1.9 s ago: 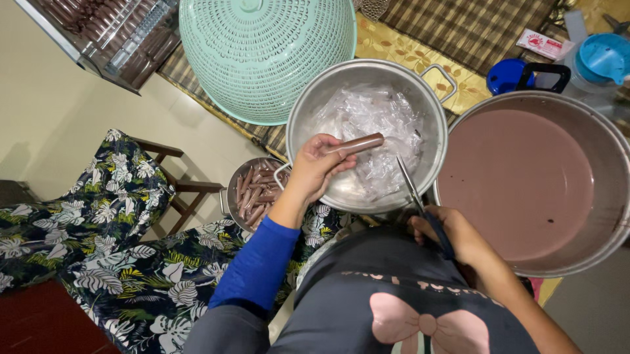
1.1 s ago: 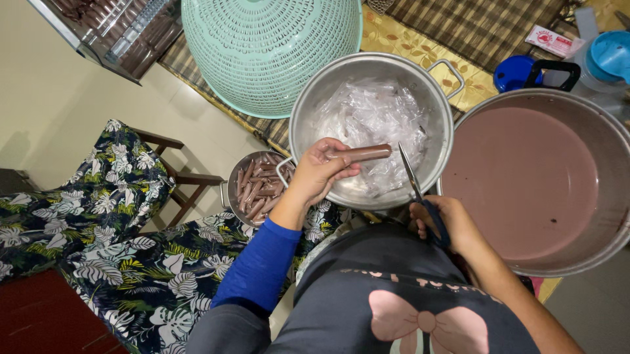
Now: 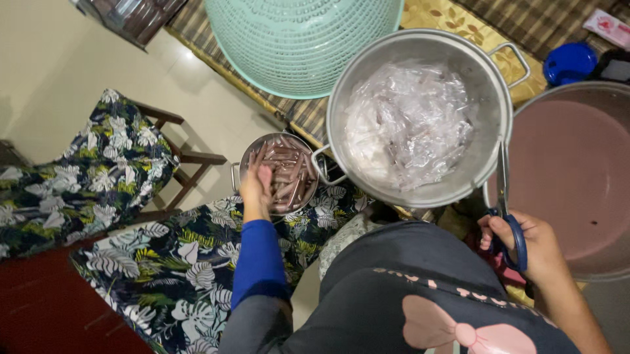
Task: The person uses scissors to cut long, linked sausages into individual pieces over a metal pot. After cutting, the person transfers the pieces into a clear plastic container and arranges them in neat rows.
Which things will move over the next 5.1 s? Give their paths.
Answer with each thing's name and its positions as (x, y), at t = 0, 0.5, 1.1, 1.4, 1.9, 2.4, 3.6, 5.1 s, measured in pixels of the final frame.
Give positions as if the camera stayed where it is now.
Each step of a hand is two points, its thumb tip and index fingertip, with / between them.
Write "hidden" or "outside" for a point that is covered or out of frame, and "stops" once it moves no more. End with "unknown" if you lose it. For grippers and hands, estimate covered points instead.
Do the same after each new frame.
blue-handled scissors: (503, 211) (510, 217) (511, 207) (490, 202) (466, 200) (461, 196) (491, 206) (491, 210)
brown sausage tube: hidden hidden hidden (389, 109) (408, 114) (422, 147) (265, 182) hidden
left hand: (254, 162)/(254, 158) (381, 130)/(382, 130) (382, 107)/(382, 103) (390, 118)/(393, 100) (419, 129)/(410, 89) (428, 165)/(440, 136) (272, 172)/(269, 169) (385, 153)/(387, 145)
right hand: (493, 220)/(482, 225) (497, 225)/(486, 224) (499, 215)/(490, 216) (479, 211)/(471, 213) (453, 208)/(452, 221) (452, 205)/(448, 217) (480, 217)/(474, 221) (481, 218)/(471, 222)

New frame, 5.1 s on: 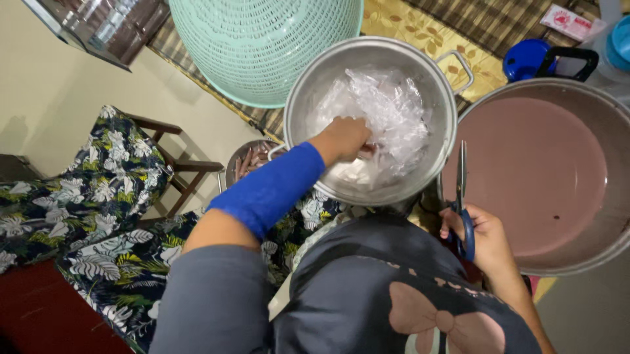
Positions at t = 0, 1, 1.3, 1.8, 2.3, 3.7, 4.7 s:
blue-handled scissors: (460, 206) (431, 174) (424, 166) (430, 177) (416, 183) (463, 186) (463, 195)
pile of clear plastic scraps: (376, 120) (375, 110) (375, 110) (375, 110) (375, 110) (375, 110) (370, 104)
pair of brown sausage tubes: (366, 148) (376, 127) (384, 129) (377, 123) (355, 106) (259, 189) hidden
left hand: (361, 154)/(363, 145) (385, 145)/(369, 135) (393, 155)/(376, 137) (388, 126)/(378, 118) (356, 102)/(354, 82) (254, 180)/(256, 178) (388, 150)/(401, 150)
right hand: (449, 215)/(442, 218) (418, 196)/(438, 197) (409, 184)/(434, 190) (416, 188)/(427, 197) (413, 192)/(404, 201) (456, 195)/(448, 203) (453, 203)/(444, 205)

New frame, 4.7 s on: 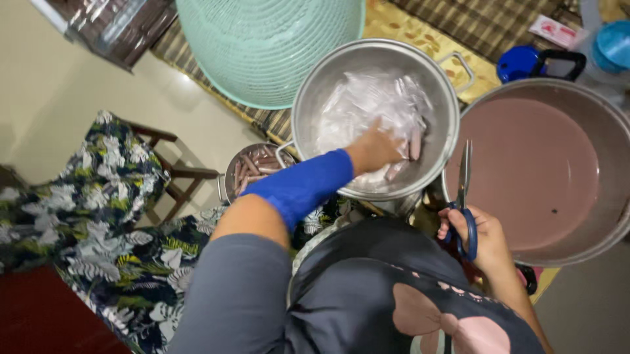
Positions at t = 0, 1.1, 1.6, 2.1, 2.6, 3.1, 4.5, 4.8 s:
blue-handled scissors: (461, 205) (476, 204) (475, 201) (476, 204) (465, 199) (468, 205) (432, 206) (421, 196)
pile of clear plastic scraps: (371, 116) (360, 123) (358, 128) stops
pair of brown sausage tubes: hidden (374, 137) (380, 134) (387, 130) (374, 114) (356, 126) (356, 132) (359, 147)
left hand: (388, 160)/(401, 161) (337, 157)/(342, 156) (391, 153)/(392, 149) (381, 147)/(384, 144) (384, 124)/(386, 106) (373, 123)/(363, 119) (343, 134)/(347, 119) (345, 149)/(349, 133)
right hand: (452, 212)/(443, 215) (465, 210)/(458, 215) (464, 210)/(456, 214) (465, 211)/(458, 217) (454, 208)/(447, 212) (458, 213)/(451, 218) (423, 215)/(424, 224) (410, 205)/(411, 211)

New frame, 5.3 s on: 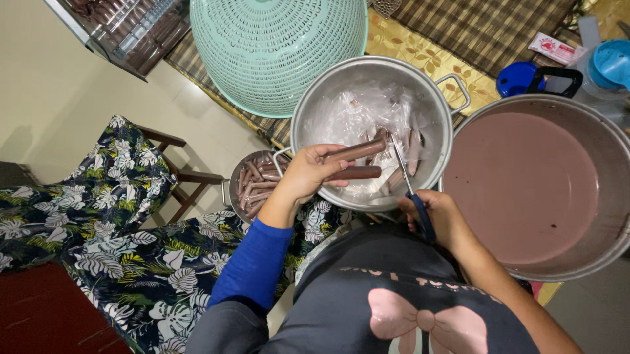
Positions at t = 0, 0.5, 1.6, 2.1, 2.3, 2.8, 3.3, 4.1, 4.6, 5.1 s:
blue-handled scissors: (412, 195) (414, 208) (448, 206) (448, 221) (450, 222) (445, 229) (418, 210) (402, 191) (401, 194) (447, 193)
pair of brown sausage tubes: (353, 162) (349, 150) (258, 202) hidden hidden hidden hidden hidden hidden hidden
brown sausage tube: (378, 141) (378, 141) (378, 141) (378, 141) (378, 141) (367, 133) (355, 124) (350, 151) (343, 152) (245, 175)
left hand: (343, 163)/(347, 149) (336, 153)/(340, 137) (259, 198)/(260, 191) (239, 160)/(226, 158) (291, 133)/(283, 123) (382, 136)/(381, 136) (338, 126)/(338, 122) (331, 157)/(330, 150) (327, 157)/(327, 148) (239, 176)/(244, 172)
right hand: (402, 201)/(406, 213) (404, 220)/(409, 220) (436, 214)/(439, 223) (436, 229)/(441, 243) (437, 228)/(438, 237) (431, 235)/(430, 244) (408, 218)/(410, 229) (398, 197)/(393, 208) (394, 200)/(396, 213) (445, 200)/(436, 212)

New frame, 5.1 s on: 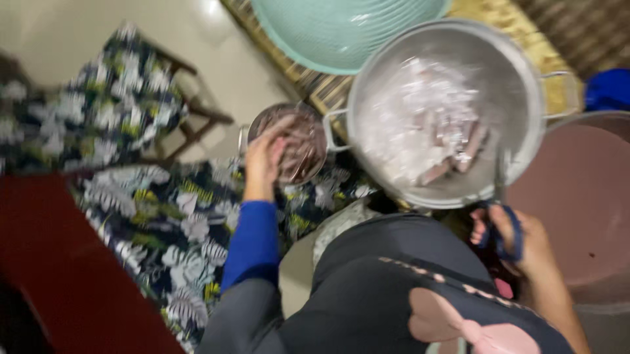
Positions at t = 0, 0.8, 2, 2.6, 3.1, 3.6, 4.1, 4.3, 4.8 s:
blue-handled scissors: (497, 202) (501, 213) (470, 208) (461, 199) (456, 196) (497, 200) (497, 219) (504, 228) (500, 228)
brown sausage tube: hidden hidden (427, 115) (438, 157) (426, 167) (256, 114) (280, 156) hidden hidden
left hand: (270, 130)/(276, 125) (313, 104)/(310, 95) (424, 133)/(417, 115) (433, 176)/(429, 152) (421, 186)/(417, 167) (266, 125)/(265, 124) (289, 145)/(284, 142) (266, 111)/(261, 110) (452, 170)/(449, 168)
right hand: (494, 208)/(477, 217) (511, 221)/(478, 228) (458, 216)/(456, 231) (454, 206)/(440, 211) (448, 203)/(440, 213) (489, 209)/(472, 215) (489, 228)/(476, 230) (493, 236)/(480, 236) (489, 235)/(477, 234)

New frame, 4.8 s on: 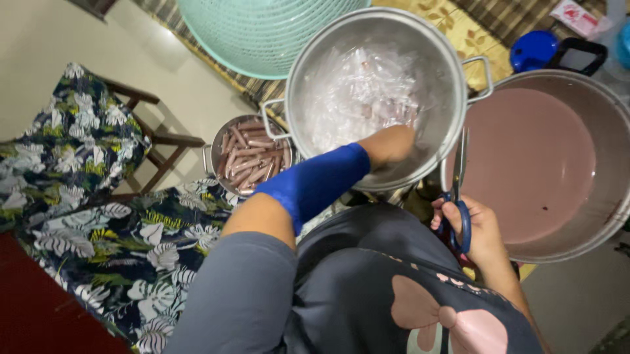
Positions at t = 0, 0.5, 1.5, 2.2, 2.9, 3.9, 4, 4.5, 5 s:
blue-handled scissors: (454, 197) (455, 193) (421, 187) (415, 186) (444, 186) (427, 142) (430, 145) (451, 139) (446, 137)
brown sausage tube: (392, 148) (399, 140) (376, 150) (362, 151) (250, 166) hidden hidden hidden hidden
left hand: (408, 151)/(405, 149) (399, 148)/(394, 144) (384, 155)/(375, 152) (365, 156)/(362, 155) (258, 160)/(263, 162) (390, 127)/(412, 116) (378, 127)/(400, 114) (370, 154)/(370, 143) (394, 97)/(386, 90)
right hand: (445, 205)/(436, 206) (446, 201)/(437, 204) (406, 197)/(415, 204) (402, 194)/(409, 206) (432, 196)/(433, 198) (417, 149)/(410, 146) (413, 154)/(408, 151) (442, 147)/(429, 144) (433, 146)/(421, 142)

